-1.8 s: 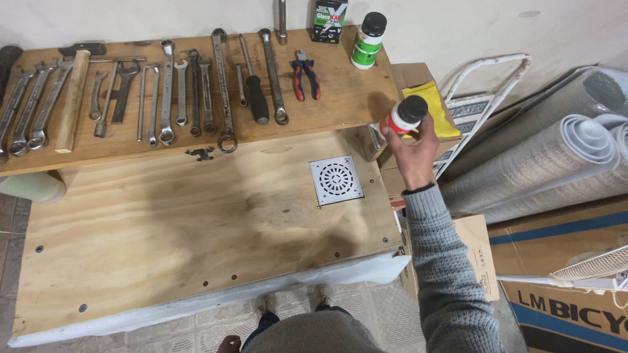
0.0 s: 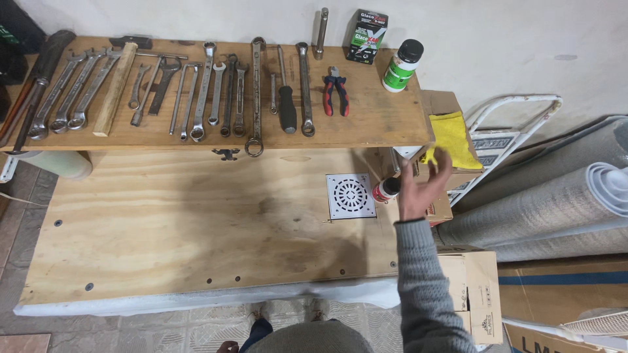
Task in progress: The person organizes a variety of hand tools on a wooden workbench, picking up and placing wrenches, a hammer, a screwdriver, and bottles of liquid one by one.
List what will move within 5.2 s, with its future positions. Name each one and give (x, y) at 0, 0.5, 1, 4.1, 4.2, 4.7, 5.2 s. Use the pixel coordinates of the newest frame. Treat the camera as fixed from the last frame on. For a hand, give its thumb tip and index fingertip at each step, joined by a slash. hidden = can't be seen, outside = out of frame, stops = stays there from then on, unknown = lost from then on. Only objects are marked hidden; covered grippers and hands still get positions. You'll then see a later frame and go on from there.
green-label bottle with black cap: (401, 67) (403, 59) (422, 95) (392, 214) stops
black and green Glaco box: (365, 37) (365, 37) (365, 37) (447, 115) (458, 154) (404, 240) (401, 238)
right hand: (405, 158)/(447, 149) (380, 72)/(416, 54) (404, 107)/(430, 91) (419, 126)/(462, 110) (425, 165)/(469, 151) (383, 247)/(415, 238) (392, 250)/(439, 242)

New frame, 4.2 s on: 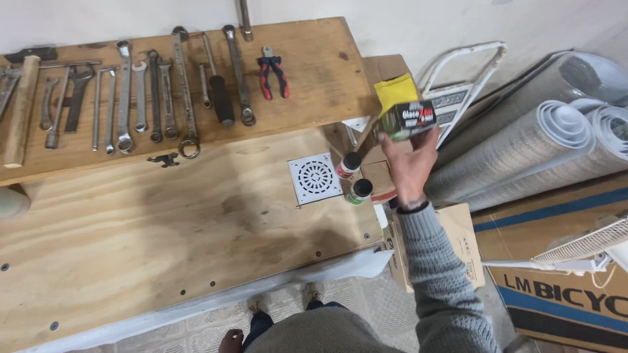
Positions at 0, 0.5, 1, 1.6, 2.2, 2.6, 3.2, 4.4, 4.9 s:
black and green Glaco box: (406, 121) (377, 213) (363, 213) stops
red and blue cutting pliers: (272, 72) (272, 72) (272, 72) (269, 68) (287, 78) (326, 189) (339, 221) hidden (344, 224)
tubular metal socket: (244, 18) (244, 18) (244, 18) (244, 18) (244, 18) (244, 18) (244, 18) (244, 18) (257, 0)
left hand: (244, 331)/(245, 328) (253, 330)/(253, 328) (249, 334)/(249, 333) (225, 343)/(227, 339) outside (210, 349)/(212, 347) (207, 339)/(209, 337) unknown
right hand: (379, 136)/(418, 115) (358, 224)/(387, 208) (363, 226)/(408, 209) (262, 91)/(291, 73) (283, 93)/(304, 80) (323, 211)/(339, 187) (333, 237)/(349, 219) (294, 123)/(310, 106) (249, 21)/(255, 16)

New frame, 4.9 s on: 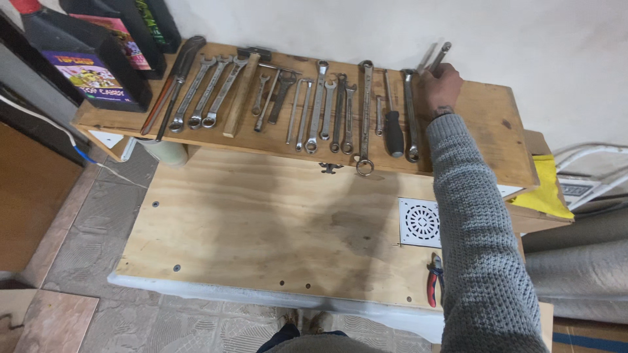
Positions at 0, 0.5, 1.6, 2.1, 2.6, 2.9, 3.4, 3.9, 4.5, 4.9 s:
tubular metal socket: (439, 59) (491, 83) (420, 239) (418, 236) (420, 236) stops
dark steel ring wrench: (410, 115) (410, 115) (410, 115) (410, 115) (410, 115) (407, 111) (444, 128) (435, 284) (422, 261) (419, 255)
right hand: (421, 73)/(426, 69) (475, 85)/(476, 93) (416, 238)/(417, 241) (412, 237)/(416, 240) (433, 182)/(441, 176) (403, 128)/(410, 123) (432, 156)/(442, 173) (424, 314)/(433, 306) (415, 282)/(425, 278) (415, 270)/(422, 266)

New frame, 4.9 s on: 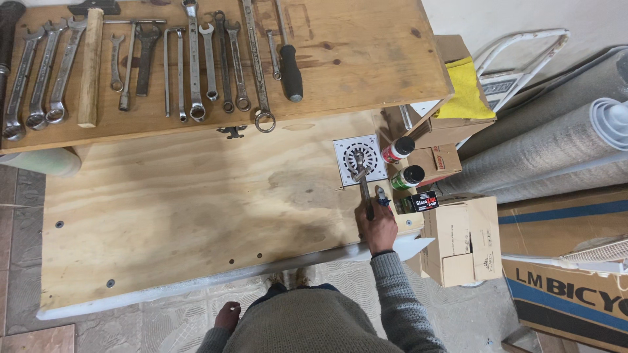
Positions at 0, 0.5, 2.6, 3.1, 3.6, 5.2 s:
black-handled screwdriver: (287, 52) (287, 52) (344, 146) (352, 200) (350, 199) hidden
left hand: (241, 306)/(242, 304) (241, 312)/(242, 310) outside outside outside outside
right hand: (364, 207)/(371, 201) (362, 209)/(370, 206) (344, 176)/(360, 159) (351, 227)/(363, 214) (349, 222)/(360, 209) (291, 148)/(314, 127)

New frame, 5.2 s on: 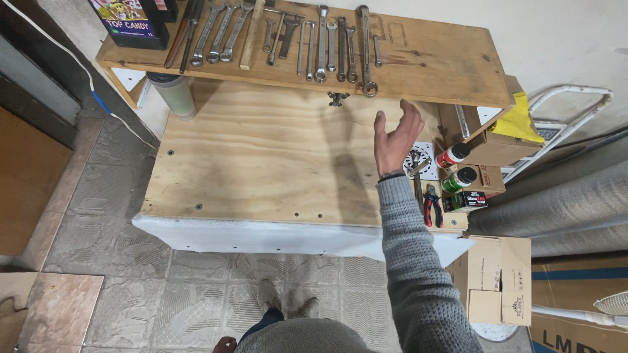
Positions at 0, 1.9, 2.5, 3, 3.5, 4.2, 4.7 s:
short socket extension bar: (377, 51) (423, 82) (392, 175) (386, 186) stops
right hand: (383, 112)/(402, 102) (422, 101)/(422, 96) (391, 186)/(391, 182) (384, 196)/(381, 195) (386, 192)/(387, 193) (403, 197)/(409, 194) (390, 189)/(399, 189)

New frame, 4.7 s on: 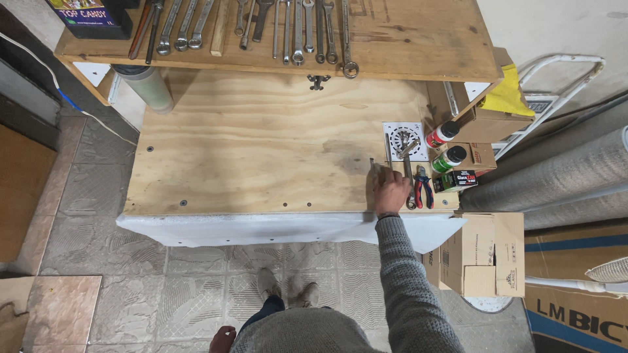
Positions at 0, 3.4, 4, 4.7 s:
long steel ring wrench: (346, 27) (410, 125) (377, 173) (374, 159)
left hand: (238, 329)/(237, 326) (226, 314)/(227, 312) (221, 325)/(222, 323) (222, 330)/(222, 328)
right hand: (377, 171)/(386, 171) (406, 141)/(405, 142) (372, 182)/(373, 181) (364, 168)/(368, 169)

